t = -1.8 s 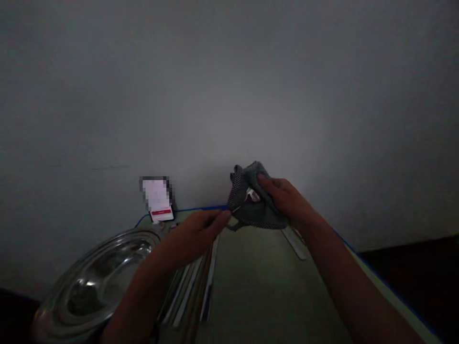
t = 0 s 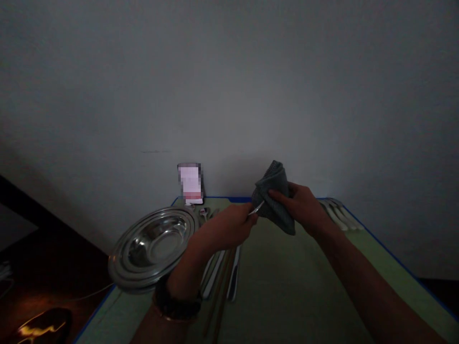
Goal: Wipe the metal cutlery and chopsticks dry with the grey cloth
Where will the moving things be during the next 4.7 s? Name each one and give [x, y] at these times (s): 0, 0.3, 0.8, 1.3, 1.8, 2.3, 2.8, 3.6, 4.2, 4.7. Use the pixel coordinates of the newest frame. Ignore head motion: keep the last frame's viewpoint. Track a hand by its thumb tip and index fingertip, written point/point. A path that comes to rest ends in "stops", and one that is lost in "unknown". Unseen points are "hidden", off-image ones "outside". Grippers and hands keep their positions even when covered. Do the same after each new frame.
grey cloth: [274, 196] [273, 193] [280, 194] [273, 186] [279, 196] [278, 187] [288, 201] [283, 195] [281, 204] [277, 215]
metal spoon: [255, 210] [257, 206] [259, 201] [264, 198] [253, 198] [255, 200] [258, 202] [258, 197] [254, 201] [249, 205]
left hand: [257, 217]/[258, 225] [259, 212]/[258, 223] [253, 200]/[252, 216] [265, 203]/[265, 211] [257, 200]/[247, 214] [266, 200]/[265, 209] [261, 208]/[249, 221] [251, 200]/[240, 218] [253, 204]/[243, 219] [251, 206]/[239, 220]
right hand: [269, 191]/[269, 193] [275, 182]/[273, 197] [275, 184]/[275, 190] [278, 177]/[270, 180] [278, 195]/[269, 188] [285, 176]/[271, 184] [283, 200]/[274, 193] [279, 181]/[275, 187] [275, 192]/[272, 196] [268, 206]/[264, 203]

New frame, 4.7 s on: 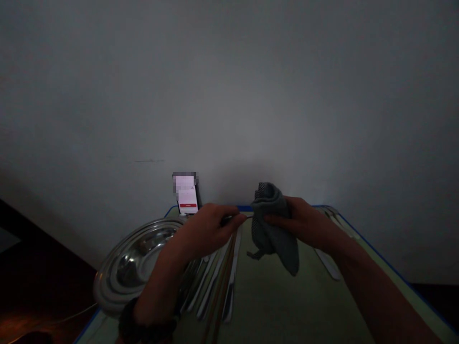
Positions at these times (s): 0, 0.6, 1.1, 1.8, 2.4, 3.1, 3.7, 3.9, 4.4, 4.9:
grey cloth: [273, 226] [268, 208] [272, 203] [273, 220] [280, 230] [270, 198] [274, 201] [276, 196] [273, 208] [284, 190]
metal spoon: [245, 217] [246, 207] [249, 207] [246, 211] [249, 218] [253, 202] [246, 200] [242, 194] [250, 206] [246, 204]
left hand: [246, 218]/[234, 233] [245, 209]/[235, 227] [246, 207]/[234, 226] [244, 213]/[231, 231] [247, 223]/[236, 238] [253, 205]/[247, 220] [241, 205]/[233, 219] [238, 201]/[230, 218] [249, 208]/[238, 226] [243, 218]/[236, 227]
right hand: [264, 218]/[260, 214] [266, 197]/[263, 204] [273, 187]/[273, 206] [264, 204]/[267, 211] [273, 225]/[267, 221] [272, 191]/[265, 187] [290, 175]/[271, 176] [293, 175]/[267, 177] [273, 195]/[267, 195] [306, 174]/[271, 173]

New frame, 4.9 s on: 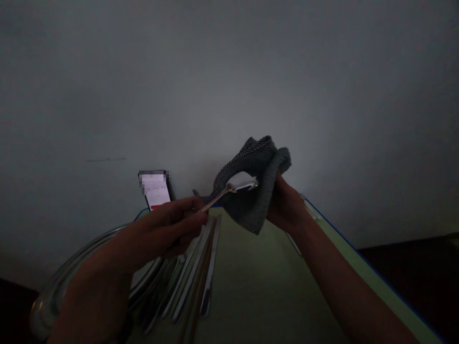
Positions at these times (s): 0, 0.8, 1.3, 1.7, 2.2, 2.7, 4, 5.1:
grey cloth: [252, 184] [235, 192] [236, 206] [238, 203] [239, 201] [232, 195] [247, 219] [242, 194]
metal spoon: [214, 202] [210, 187] [212, 211] [220, 210] [223, 210] [219, 200] [216, 212] [242, 198]
left hand: [210, 216]/[205, 226] [205, 198]/[204, 209] [214, 211]/[212, 221] [220, 213]/[217, 224] [220, 212]/[215, 233] [220, 207]/[217, 219] [213, 211]/[209, 224] [236, 228]/[229, 248]
right hand: [269, 168]/[240, 169] [257, 174]/[242, 170] [236, 192]/[233, 188] [237, 186]/[235, 185] [243, 189]/[238, 182] [244, 179]/[234, 181] [246, 209]/[238, 204] [255, 179]/[243, 186]

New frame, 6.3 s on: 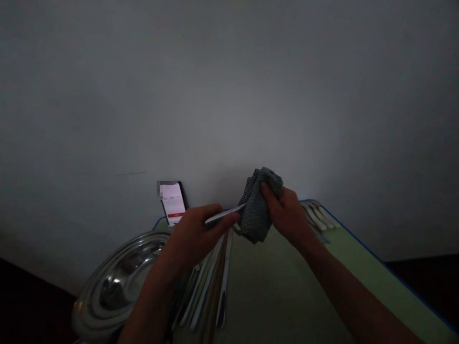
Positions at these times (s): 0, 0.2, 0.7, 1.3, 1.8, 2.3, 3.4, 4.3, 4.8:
grey cloth: [258, 204] [255, 211] [270, 245] [255, 213] [255, 218] [251, 214] [256, 215] [257, 233] [254, 202]
metal spoon: [239, 207] [233, 209] [236, 230] [234, 212] [229, 212] [230, 211] [234, 213] [233, 223] [232, 205]
left hand: [234, 216]/[220, 233] [234, 216]/[220, 232] [228, 231]/[211, 250] [231, 215]/[222, 235] [223, 218]/[207, 238] [226, 216]/[207, 236] [227, 215]/[213, 235] [230, 222]/[211, 245] [234, 211]/[217, 235]
right hand: [257, 184]/[256, 200] [255, 189]/[258, 207] [256, 230]/[250, 229] [256, 189]/[253, 200] [248, 206]/[243, 205] [249, 192]/[248, 207] [249, 194]/[246, 192] [248, 216]/[246, 218] [252, 189]/[252, 198]

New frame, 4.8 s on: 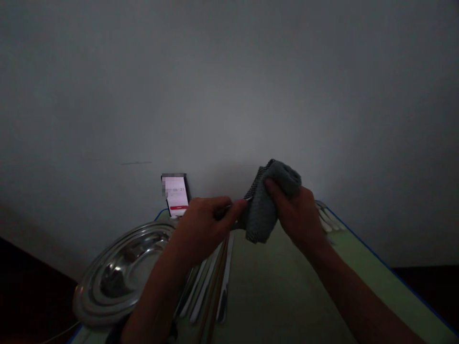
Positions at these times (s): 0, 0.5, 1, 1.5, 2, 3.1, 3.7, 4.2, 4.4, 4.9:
grey cloth: [268, 199] [267, 235] [276, 193] [279, 190] [283, 187] [262, 212] [252, 222] [274, 230] [293, 235] [267, 245]
metal spoon: [245, 201] [238, 221] [254, 221] [270, 221] [268, 211] hidden [246, 202] [236, 203] [246, 205] [244, 212]
left hand: [247, 207]/[228, 231] [234, 218]/[215, 241] [254, 208]/[248, 231] [258, 243]/[256, 264] [256, 238]/[247, 261] [224, 195]/[218, 205] [235, 207]/[235, 201] [204, 188]/[203, 188] [208, 190]/[205, 193] [233, 206]/[231, 210]
right hand: [267, 185]/[265, 195] [265, 226]/[255, 222] [282, 179]/[272, 190] [292, 174]/[277, 181] [296, 170]/[282, 171] [255, 197]/[255, 206] [247, 216]/[243, 219] [267, 221]/[266, 230] [281, 223]/[282, 232] [252, 229]/[249, 236]

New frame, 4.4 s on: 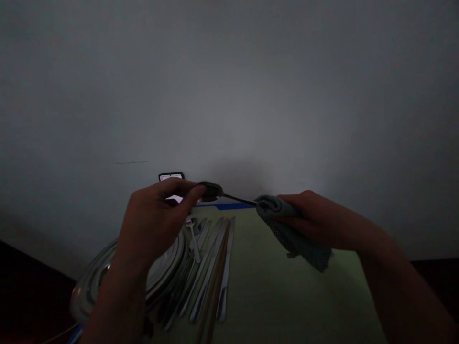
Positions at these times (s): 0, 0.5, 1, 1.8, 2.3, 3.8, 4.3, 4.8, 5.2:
grey cloth: [290, 230] [264, 241] [270, 232] [248, 209] [254, 198] [264, 226] [268, 235] [260, 209] [268, 198]
metal spoon: [242, 201] [241, 208] [228, 192] [213, 191] [228, 202] [231, 223] [234, 227] [233, 208] hidden
left hand: [202, 186]/[200, 189] [229, 202]/[227, 206] [201, 178]/[200, 179] [217, 193]/[210, 215] [232, 211]/[231, 226] [230, 232]/[226, 247] [232, 232]/[225, 250] [228, 213]/[224, 238] [247, 211]/[251, 227]
right hand: [279, 218]/[280, 228] [249, 225]/[247, 232] [254, 212]/[258, 223] [260, 189]/[251, 188] [262, 181]/[249, 183] [258, 223]/[248, 213] [258, 227]/[252, 224] [253, 194]/[251, 199] [273, 186]/[252, 193]

